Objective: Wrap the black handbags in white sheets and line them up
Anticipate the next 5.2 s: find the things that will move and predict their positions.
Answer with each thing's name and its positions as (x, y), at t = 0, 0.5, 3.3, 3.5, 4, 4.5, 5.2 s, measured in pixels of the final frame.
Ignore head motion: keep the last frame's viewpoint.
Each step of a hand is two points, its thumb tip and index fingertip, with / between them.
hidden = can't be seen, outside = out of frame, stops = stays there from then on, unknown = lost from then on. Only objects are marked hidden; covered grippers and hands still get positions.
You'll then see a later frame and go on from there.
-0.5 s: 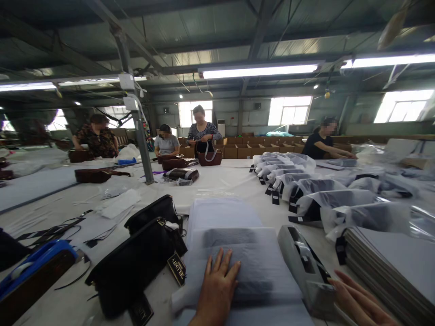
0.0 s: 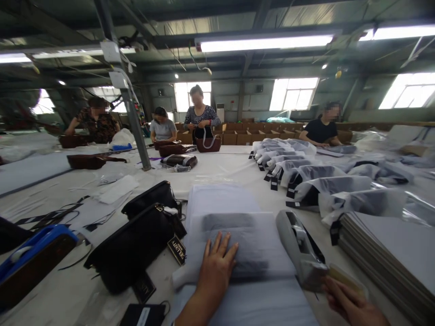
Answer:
left hand: (232, 259)/(238, 245) (232, 259)/(238, 244) (232, 259)/(237, 243) (227, 256)/(230, 234) (214, 248)/(199, 224) (214, 248)/(200, 226) (217, 255)/(213, 233)
right hand: (329, 282)/(325, 281) (273, 258)/(273, 263) (319, 289)/(317, 285) (277, 259)/(271, 255) (216, 232)/(212, 236) (213, 234)/(205, 209) (241, 286)/(229, 244)

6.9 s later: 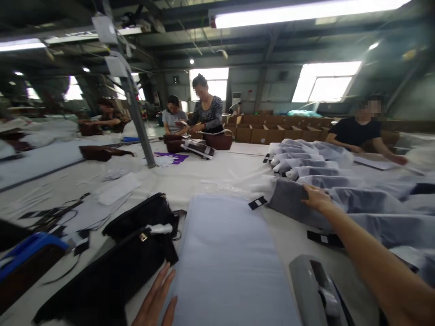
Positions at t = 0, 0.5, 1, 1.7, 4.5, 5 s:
black handbag with tags: (109, 283) (122, 276) (104, 304) outside (212, 265) (212, 265)
right hand: (302, 197)/(302, 187) (290, 228)/(276, 221) outside outside/(210, 307) (240, 216)/(239, 218) (238, 216)/(236, 212)

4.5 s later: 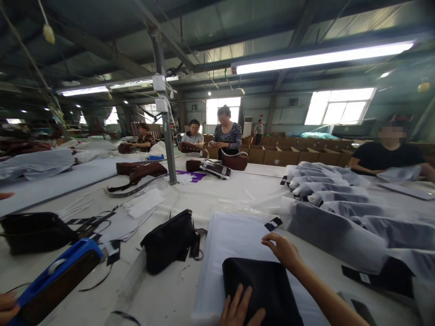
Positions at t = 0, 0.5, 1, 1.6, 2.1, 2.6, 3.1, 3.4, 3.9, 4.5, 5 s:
white wrapping sheet: (245, 263) (245, 263) (245, 263) (245, 263) (245, 263) (253, 269) (268, 301) (272, 307) (271, 302) outside outside
right hand: (264, 240)/(262, 242) (259, 241)/(256, 236) (262, 238)/(260, 240) (256, 232)/(254, 229) (257, 233)/(257, 227) (276, 280)/(268, 274) (305, 314)/(280, 292) outside/(282, 304) outside/(285, 314) outside outside

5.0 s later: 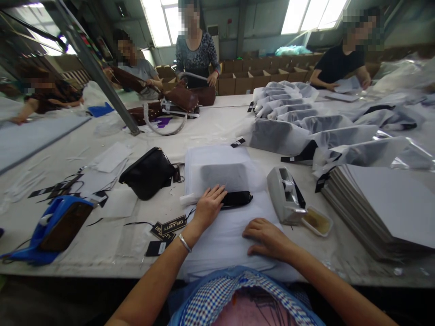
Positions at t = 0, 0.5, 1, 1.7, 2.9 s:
white wrapping sheet: (224, 195) (224, 196) (224, 198) (224, 203) (224, 180)
left hand: (221, 203)/(228, 192) (221, 202)/(228, 192) (222, 202)/(228, 191) (226, 197)/(227, 191) (217, 184)/(216, 185)
right hand: (247, 251)/(244, 239) (244, 240)/(246, 241) (241, 254)/(240, 240) (239, 213)/(240, 215) (242, 182)/(235, 180)

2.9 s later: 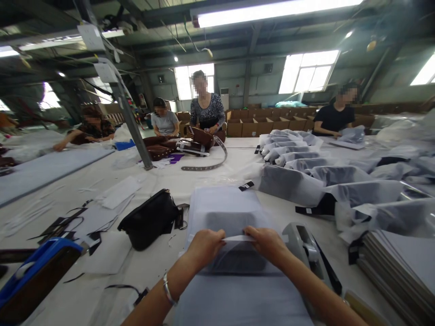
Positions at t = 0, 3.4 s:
left hand: (224, 242)/(223, 242) (228, 249)/(236, 232)
right hand: (254, 241)/(245, 236) (312, 311)/(303, 301)

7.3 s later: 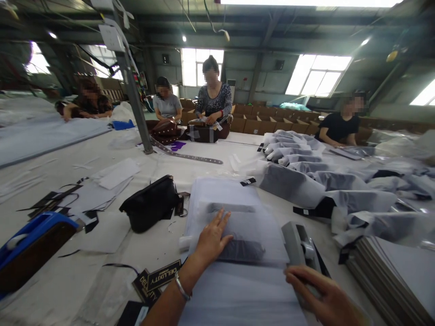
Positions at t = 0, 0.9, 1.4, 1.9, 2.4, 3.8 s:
black handbag with tags: (232, 233) (232, 233) (232, 233) (232, 233) (232, 233) (233, 199)
white wrapping sheet: (235, 233) (235, 233) (235, 233) (235, 233) (235, 233) (233, 199)
left hand: (228, 235)/(229, 213) (224, 234)/(218, 208) (229, 225)/(225, 208) (236, 226)/(233, 209) (235, 225)/(234, 209) (219, 201)/(207, 187)
right hand: (282, 270)/(279, 270) (223, 216)/(224, 201) (244, 242)/(239, 222) (247, 246)/(235, 232) (248, 262)/(234, 232) (247, 200)/(246, 181)

